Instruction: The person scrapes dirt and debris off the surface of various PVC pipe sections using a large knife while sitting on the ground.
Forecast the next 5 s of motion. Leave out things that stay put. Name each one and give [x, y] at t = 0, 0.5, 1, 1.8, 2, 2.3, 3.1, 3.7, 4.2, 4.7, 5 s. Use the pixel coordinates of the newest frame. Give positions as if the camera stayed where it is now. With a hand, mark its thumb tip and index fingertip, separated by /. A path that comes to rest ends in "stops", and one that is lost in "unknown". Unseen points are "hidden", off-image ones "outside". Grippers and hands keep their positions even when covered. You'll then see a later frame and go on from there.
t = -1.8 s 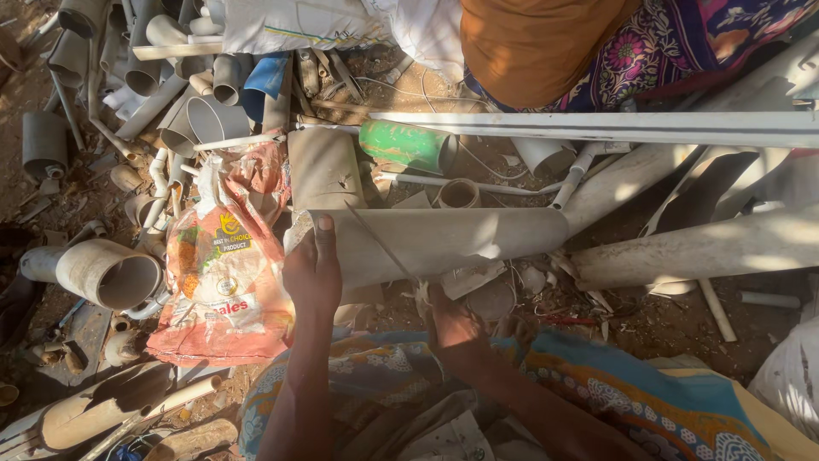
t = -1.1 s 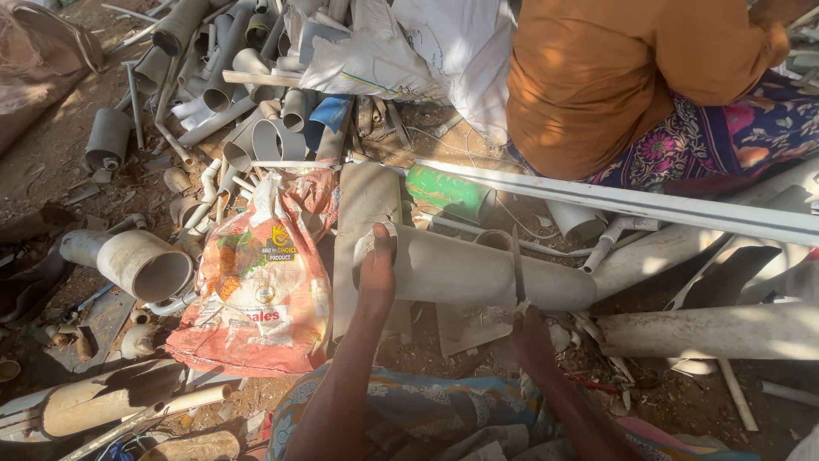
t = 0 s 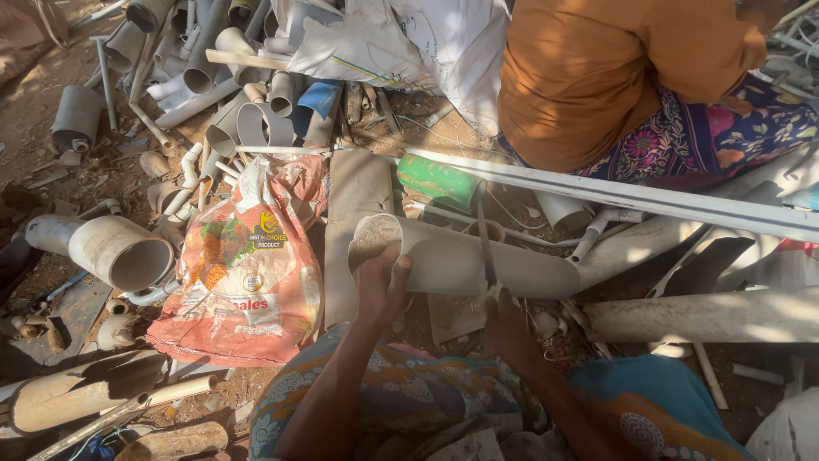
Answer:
long grey PVC pipe section: [465, 262] [462, 260] [458, 265] [445, 283] [452, 289] [448, 281] [464, 285] [483, 269] [482, 270] [481, 278] [473, 277]
large knife: [488, 256] [512, 274] [534, 287] [474, 269] [512, 270] [458, 246] [488, 251] [447, 263] [409, 273] [414, 276] [530, 287]
left hand: [403, 258]/[404, 263] [385, 239]/[390, 250] [365, 221]/[368, 241] [378, 239]/[368, 261] [392, 235]/[385, 257] [386, 230]/[385, 256] [400, 233]/[404, 264] [369, 241]/[384, 270] [361, 238]/[371, 250] [350, 231]/[359, 243] [370, 235]/[371, 246]
right hand: [482, 301]/[491, 294] [493, 306]/[502, 302] [501, 311]/[507, 305] [486, 313]/[494, 305] [495, 297]/[504, 297] [463, 286]/[475, 279] [487, 286]/[498, 299] [418, 307]/[421, 290] [436, 312]/[441, 309] [433, 321]/[442, 313] [492, 312]/[500, 312]

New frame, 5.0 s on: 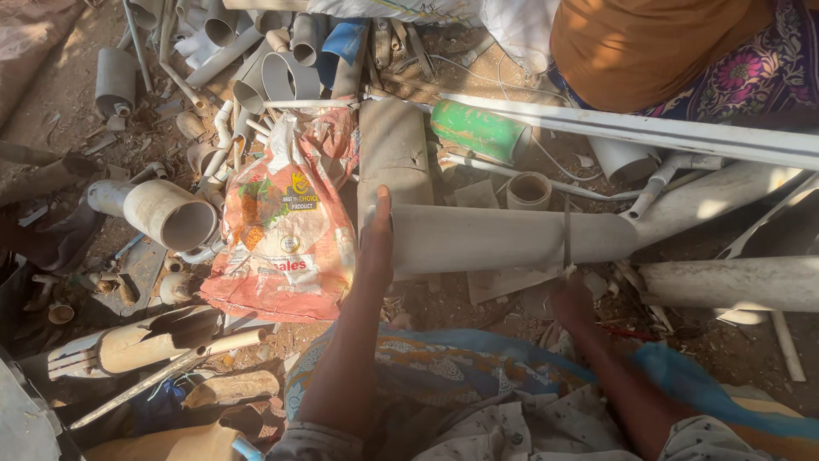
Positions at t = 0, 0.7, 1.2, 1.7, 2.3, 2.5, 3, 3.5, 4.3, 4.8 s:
long grey PVC pipe section: [502, 238] [504, 232] [466, 239] [474, 244] [493, 233] [501, 234] [490, 222] [508, 221] [497, 233] [495, 242]
large knife: [567, 243] [504, 216] [544, 225] [552, 232] [517, 226] [441, 240] [456, 232] [444, 226] [550, 236] [550, 244]
left hand: [386, 199]/[391, 208] [397, 199]/[407, 231] [400, 203]/[413, 234] [389, 210]/[402, 229] [374, 200]/[379, 214] [377, 202]/[378, 209] [380, 209]/[385, 222] [400, 210]/[397, 228] [391, 200]/[403, 215] [382, 209]/[391, 235]
right hand: [524, 272]/[533, 271] [500, 265]/[506, 266] [531, 259]/[541, 262] [527, 259]/[534, 259] [508, 266]/[514, 260] [471, 277]/[474, 265] [485, 272]/[490, 261] [475, 271]/[488, 253] [531, 264]/[536, 267] [526, 273]/[533, 270]

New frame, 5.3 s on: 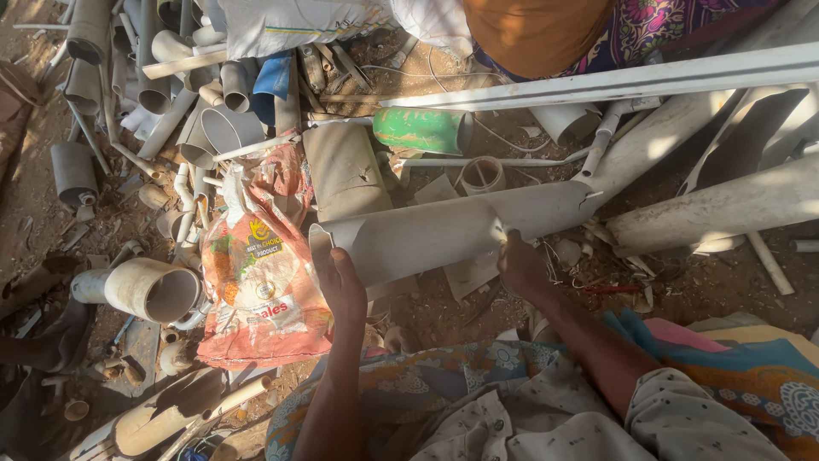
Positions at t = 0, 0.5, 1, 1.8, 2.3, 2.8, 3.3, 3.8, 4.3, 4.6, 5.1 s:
large knife: [491, 215] [482, 213] [516, 215] [466, 219] [457, 217] [497, 215] [519, 210] [519, 222] [517, 214] [373, 258] [393, 261]
left hand: [335, 252]/[350, 257] [330, 244]/[346, 238] [294, 234]/[312, 234] [330, 237]/[347, 247] [320, 243]/[340, 250] [344, 252]/[357, 256] [333, 247]/[346, 263] [316, 236]/[321, 246] [334, 254]/[349, 265] [323, 255]/[342, 254] [307, 246]/[330, 243]
right hand: [491, 253]/[499, 249] [487, 261]/[494, 249] [514, 257]/[522, 251] [478, 272]/[481, 269] [461, 263]/[468, 255] [490, 250]/[496, 251] [500, 246]/[507, 243] [501, 259]/[514, 256] [502, 250]/[508, 245] [419, 281]/[424, 262] [436, 289]/[442, 260]

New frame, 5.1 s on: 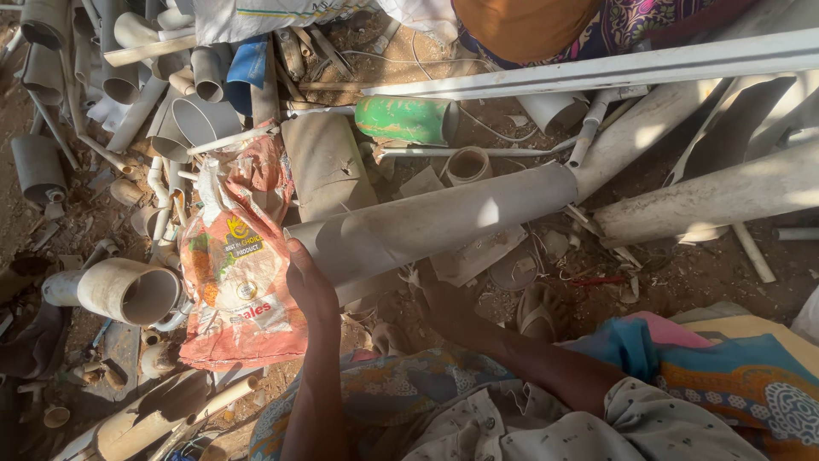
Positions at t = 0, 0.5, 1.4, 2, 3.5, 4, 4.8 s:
large knife: [384, 254] [384, 239] [502, 219] [452, 210] [470, 211] [504, 207] [404, 216]
left hand: [291, 243]/[317, 237] [310, 260]/[331, 251] [298, 225]/[313, 228] [323, 248]/[337, 265] [330, 251]/[340, 260] [304, 246]/[318, 244] [329, 246]/[331, 261]
right hand: [428, 282]/[434, 252] [421, 278]/[419, 266] [488, 252]/[494, 256] [458, 262]/[465, 256] [474, 245]/[480, 242] [499, 240]/[499, 236] [450, 257]/[456, 247]

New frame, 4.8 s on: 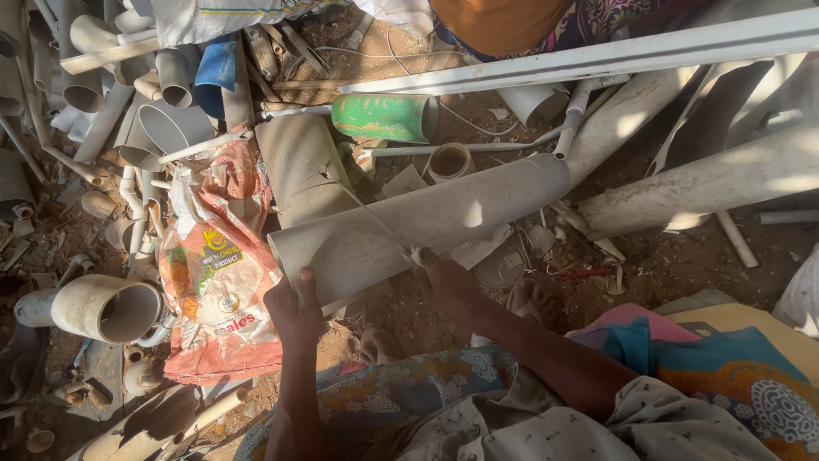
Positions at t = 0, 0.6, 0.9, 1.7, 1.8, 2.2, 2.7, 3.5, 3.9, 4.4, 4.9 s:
long grey PVC pipe section: [420, 225] [417, 222] [422, 228] [421, 236] [422, 235] [419, 237] [418, 233] [402, 229] [425, 239] stops
large knife: [381, 224] [429, 224] [459, 205] [427, 239] [463, 212] [428, 222] [432, 217] [442, 200] [489, 210] [452, 210] [395, 237]
left hand: [302, 265]/[308, 279] [274, 258]/[298, 265] [263, 254]/[303, 248] [286, 255]/[314, 257] [286, 254]/[312, 257] [281, 255]/[314, 262] [283, 256]/[315, 270] [303, 261]/[322, 268] [310, 274]/[323, 287] [332, 288]/[322, 283] [305, 265]/[316, 262]
right hand: [432, 263]/[437, 251] [457, 250]/[463, 244] [469, 248]/[474, 245] [442, 269]/[451, 255] [463, 254]/[470, 249] [449, 260]/[454, 255] [452, 254]/[458, 244] [444, 254]/[451, 250] [479, 244]/[486, 246] [463, 251]/[469, 251] [429, 282]/[434, 274]

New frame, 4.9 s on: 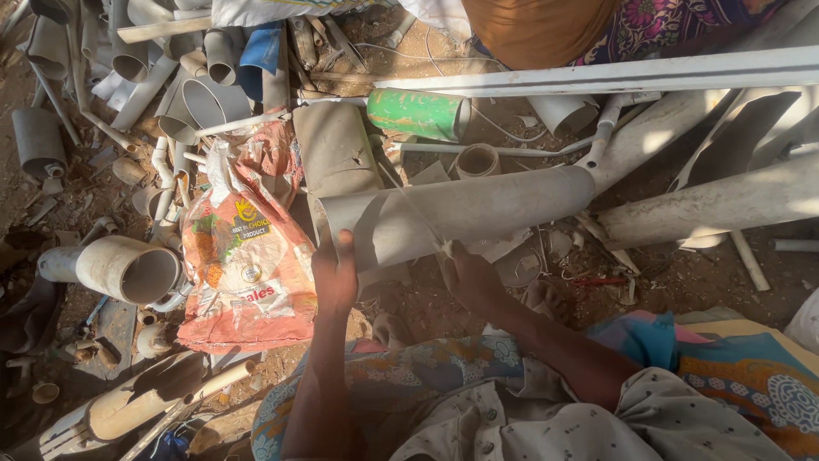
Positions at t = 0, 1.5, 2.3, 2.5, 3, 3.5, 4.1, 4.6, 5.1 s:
long grey PVC pipe section: [454, 213] [424, 226] [416, 236] [419, 227] [420, 225] [424, 231] [426, 222] stops
large knife: [420, 218] [419, 235] [503, 214] [456, 222] [544, 204] [454, 216] [440, 235] [453, 215] [514, 195]
left hand: [338, 233]/[344, 234] [297, 239]/[303, 242] [291, 243]/[294, 246] [287, 243]/[288, 247] [288, 242]/[288, 246] [292, 244]/[292, 249] [297, 241]/[297, 246] [291, 244]/[292, 247] [291, 243]/[287, 248]
right hand: [449, 263]/[455, 257] [449, 259]/[452, 249] [502, 249]/[506, 243] [485, 248]/[487, 246] [532, 240]/[533, 244] [472, 245]/[475, 246] [473, 260]/[479, 249] [473, 240]/[479, 235] [517, 229]/[518, 236]

